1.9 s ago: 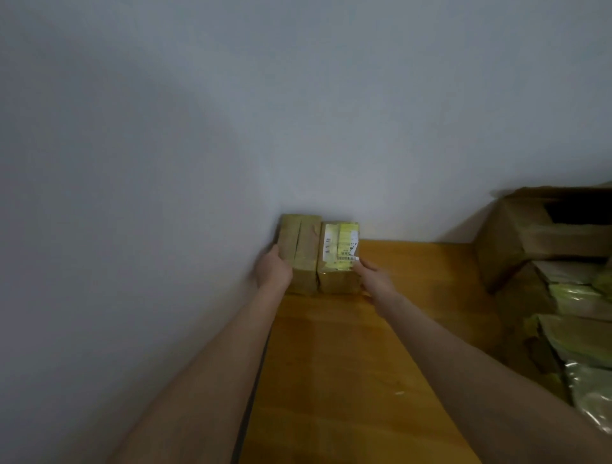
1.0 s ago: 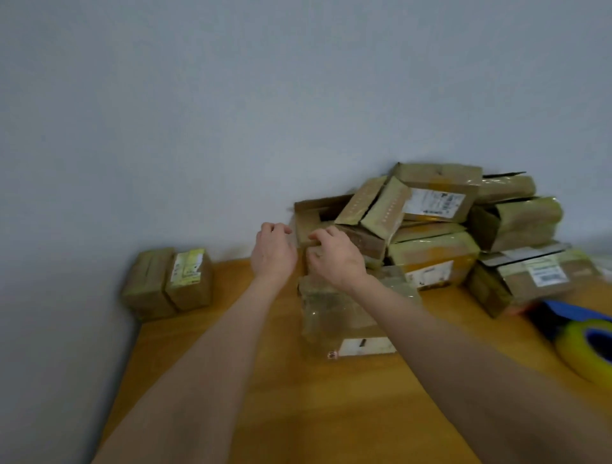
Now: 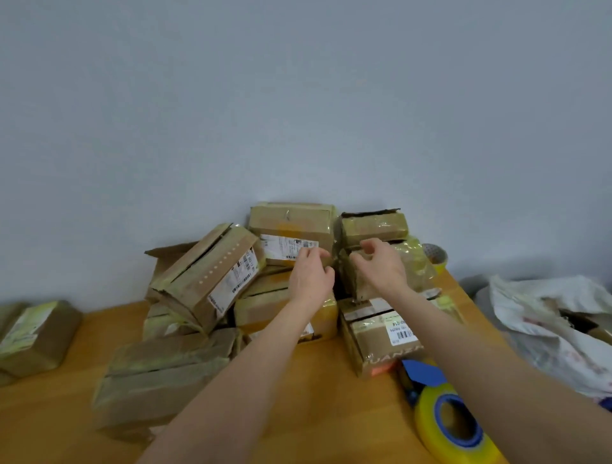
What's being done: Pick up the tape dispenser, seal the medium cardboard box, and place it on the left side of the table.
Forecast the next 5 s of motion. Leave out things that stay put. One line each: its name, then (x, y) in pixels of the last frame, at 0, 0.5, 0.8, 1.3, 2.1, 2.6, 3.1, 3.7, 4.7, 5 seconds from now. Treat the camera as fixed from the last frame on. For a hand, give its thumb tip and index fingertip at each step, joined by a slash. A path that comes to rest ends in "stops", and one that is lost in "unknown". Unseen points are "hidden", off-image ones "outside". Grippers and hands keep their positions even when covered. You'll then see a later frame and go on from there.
cardboard box with white dotted flaps: (210, 276) (221, 268) (212, 269) (245, 289) (189, 337) (195, 333) (194, 336) (282, 346) (367, 414) (368, 429)
cardboard box with orange tape and white shipping label: (293, 232) (293, 232) (293, 232) (293, 232) (293, 232) (284, 269) (313, 253) stops
left hand: (328, 264)/(327, 251) (195, 270)/(154, 262) (191, 283)/(175, 287) (194, 293)/(168, 293) (188, 357)/(85, 344) (203, 368)/(161, 303) (185, 325)/(116, 304) (237, 329)/(192, 334) (330, 403)/(290, 391) (335, 420)/(293, 394)
right hand: (352, 252)/(360, 242) (252, 259)/(263, 233) (242, 253)/(255, 231) (295, 259)/(301, 268) (231, 316)/(234, 283) (257, 286)/(257, 249) (236, 269)/(244, 258) (317, 297)/(325, 304) (397, 383)/(416, 397) (399, 389)/(417, 399)

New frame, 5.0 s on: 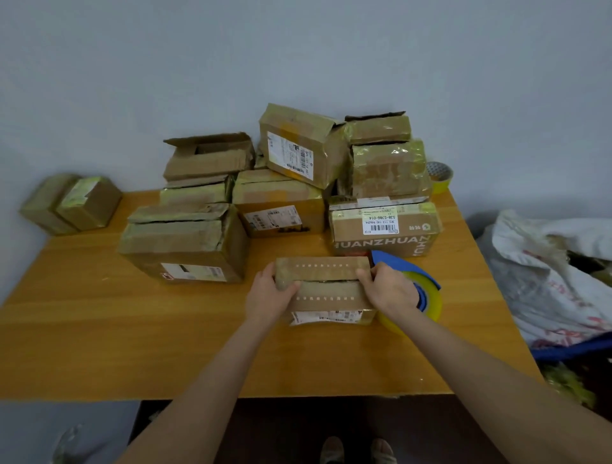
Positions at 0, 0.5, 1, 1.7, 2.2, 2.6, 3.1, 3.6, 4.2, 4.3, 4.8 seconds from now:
cardboard box with white dotted flaps: (323, 289) (325, 301) (333, 302) (333, 303) (332, 305) (328, 305) (328, 316) stops
blue tape dispenser with yellow tape roll: (414, 290) (414, 290) (405, 295) (411, 296) (409, 301) (418, 278) (333, 278) (334, 278) (342, 280) stops
left hand: (299, 280)/(271, 260) (305, 301)/(291, 276) (315, 316)/(301, 278) (305, 332)/(302, 280) (306, 331)/(301, 279) (308, 331)/(297, 285) (307, 329)/(297, 287) (285, 275)/(290, 279) (252, 295)/(252, 305) (253, 295)/(254, 304) (273, 298)/(270, 298)
right hand: (358, 267)/(374, 280) (359, 281)/(378, 281) (403, 281)/(430, 263) (398, 279)/(416, 268) (401, 293)/(411, 268) (413, 288)/(419, 255) (345, 291)/(330, 256) (345, 293)/(332, 259) (347, 290)/(324, 247) (345, 293)/(323, 251) (338, 291)/(320, 250)

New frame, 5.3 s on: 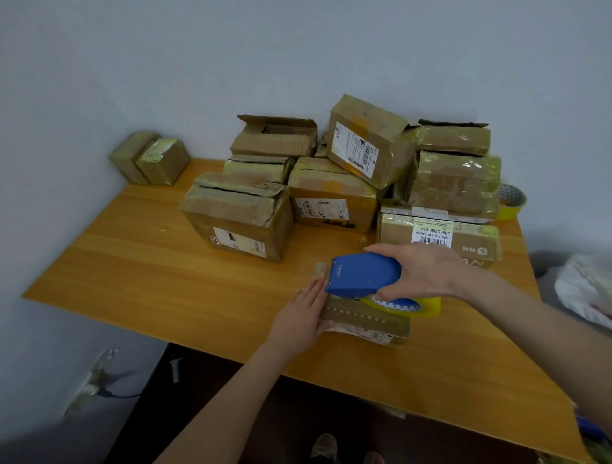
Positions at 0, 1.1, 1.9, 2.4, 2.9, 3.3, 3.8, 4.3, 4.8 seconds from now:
cardboard box with white dotted flaps: (361, 312) (352, 303) (354, 302) (345, 298) (347, 296) (341, 291) (341, 290) (340, 290) (335, 287)
blue tape dispenser with yellow tape roll: (376, 283) (417, 300) (445, 319) (439, 321) (448, 329) (449, 332) (441, 332) (442, 335) (444, 296)
left hand: (336, 318)/(327, 277) (350, 321)/(351, 275) (359, 327)/(359, 282) (366, 329)/(372, 287) (388, 342)/(384, 287) (378, 330)/(381, 285) (375, 332)/(380, 286) (380, 331)/(381, 288) (379, 310)/(362, 270)
right hand: (369, 290)/(360, 242) (410, 308)/(393, 263) (453, 335)/(430, 289) (443, 336)/(424, 291) (451, 345)/(433, 296) (454, 349)/(441, 297) (448, 347)/(428, 304) (429, 336)/(421, 314) (436, 295)/(444, 267)

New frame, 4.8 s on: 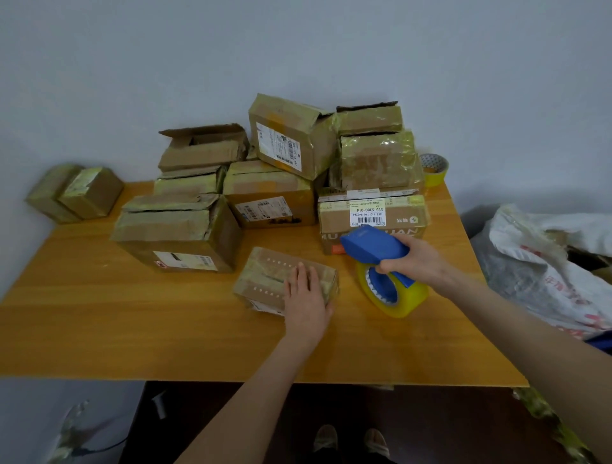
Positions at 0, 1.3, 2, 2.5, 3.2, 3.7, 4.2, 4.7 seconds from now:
cardboard box with white dotted flaps: (285, 283) (283, 271) stops
blue tape dispenser with yellow tape roll: (384, 268) (342, 256) (328, 274) (317, 282) (356, 289) (359, 292) (353, 299) (360, 298)
left hand: (331, 296)/(308, 261) (281, 246)/(299, 264) (283, 270)/(285, 272) (273, 275)/(274, 279) (243, 300)/(240, 304) (252, 301)/(249, 304) (243, 308)/(222, 285) (304, 322)/(302, 284)
right hand: (376, 269)/(381, 241) (360, 274)/(341, 238) (345, 293)/(326, 251) (333, 296)/(310, 251) (362, 303)/(346, 262) (365, 306)/(350, 269) (354, 312)/(344, 275) (363, 314)/(343, 267)

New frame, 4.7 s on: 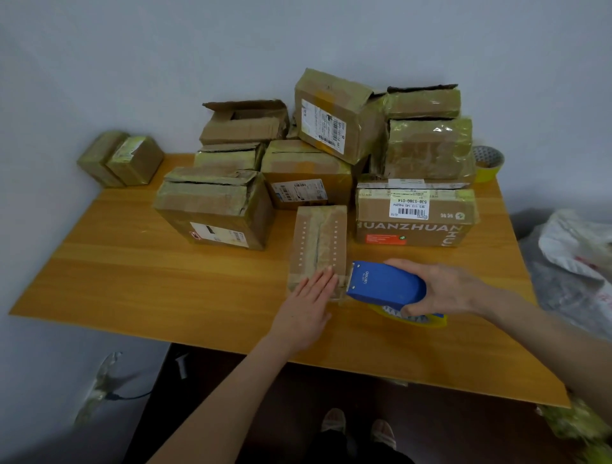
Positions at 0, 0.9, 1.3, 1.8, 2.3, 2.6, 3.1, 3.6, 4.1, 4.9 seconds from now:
cardboard box with white dotted flaps: (318, 254) (318, 252) (319, 252) (319, 254) (318, 252) (316, 252) (317, 251) (317, 246) (315, 245) (315, 272)
blue tape dispenser with yellow tape roll: (395, 292) (396, 293) (423, 287) (437, 294) stops
left hand: (332, 308)/(334, 271) (332, 309)/(335, 269) (337, 291)/(338, 267) (284, 270)/(287, 256) (297, 276)/(289, 262) (292, 277)/(284, 269) (296, 284)/(288, 278) (307, 280)/(288, 254) (307, 263)/(285, 251) (276, 292)/(294, 251)
right hand: (396, 309)/(379, 258) (380, 299)/(362, 268) (416, 272)/(419, 255) (437, 271)/(446, 263) (323, 282)/(344, 252) (331, 277)/(351, 256) (337, 287)/(348, 256) (324, 283)/(336, 252) (325, 272)/(328, 253) (335, 269)/(343, 222)

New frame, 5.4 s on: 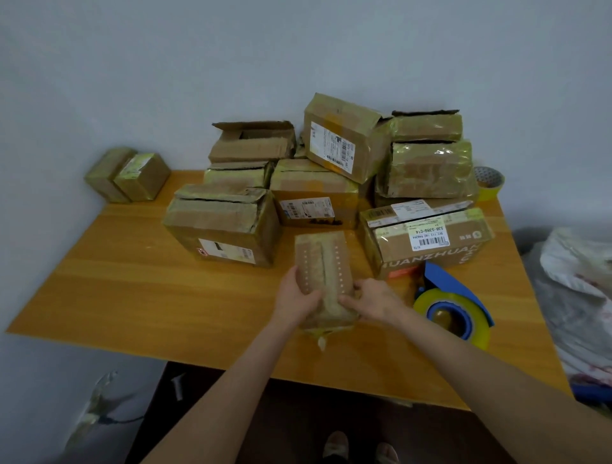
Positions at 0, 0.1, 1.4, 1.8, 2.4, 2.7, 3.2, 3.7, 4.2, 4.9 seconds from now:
blue tape dispenser with yellow tape roll: (451, 308) (451, 308) (432, 310) (424, 319) (406, 280) (386, 286) (380, 291) (410, 308) (419, 316) (399, 323)
left hand: (325, 288)/(297, 263) (336, 294)/(298, 261) (334, 304)/(297, 264) (335, 303)/(297, 264) (344, 250)/(349, 267) (330, 273)/(332, 277) (321, 280)/(322, 284) (265, 301)/(265, 307) (281, 309)/(280, 317) (273, 305)/(259, 285)
right hand: (337, 293)/(349, 291) (354, 283)/(368, 282) (435, 304)/(458, 286) (407, 318)/(431, 291) (422, 308)/(408, 269) (402, 316)/(390, 275) (386, 311)/(372, 263) (425, 330)/(399, 284) (436, 340)/(406, 296) (406, 345)/(388, 296)

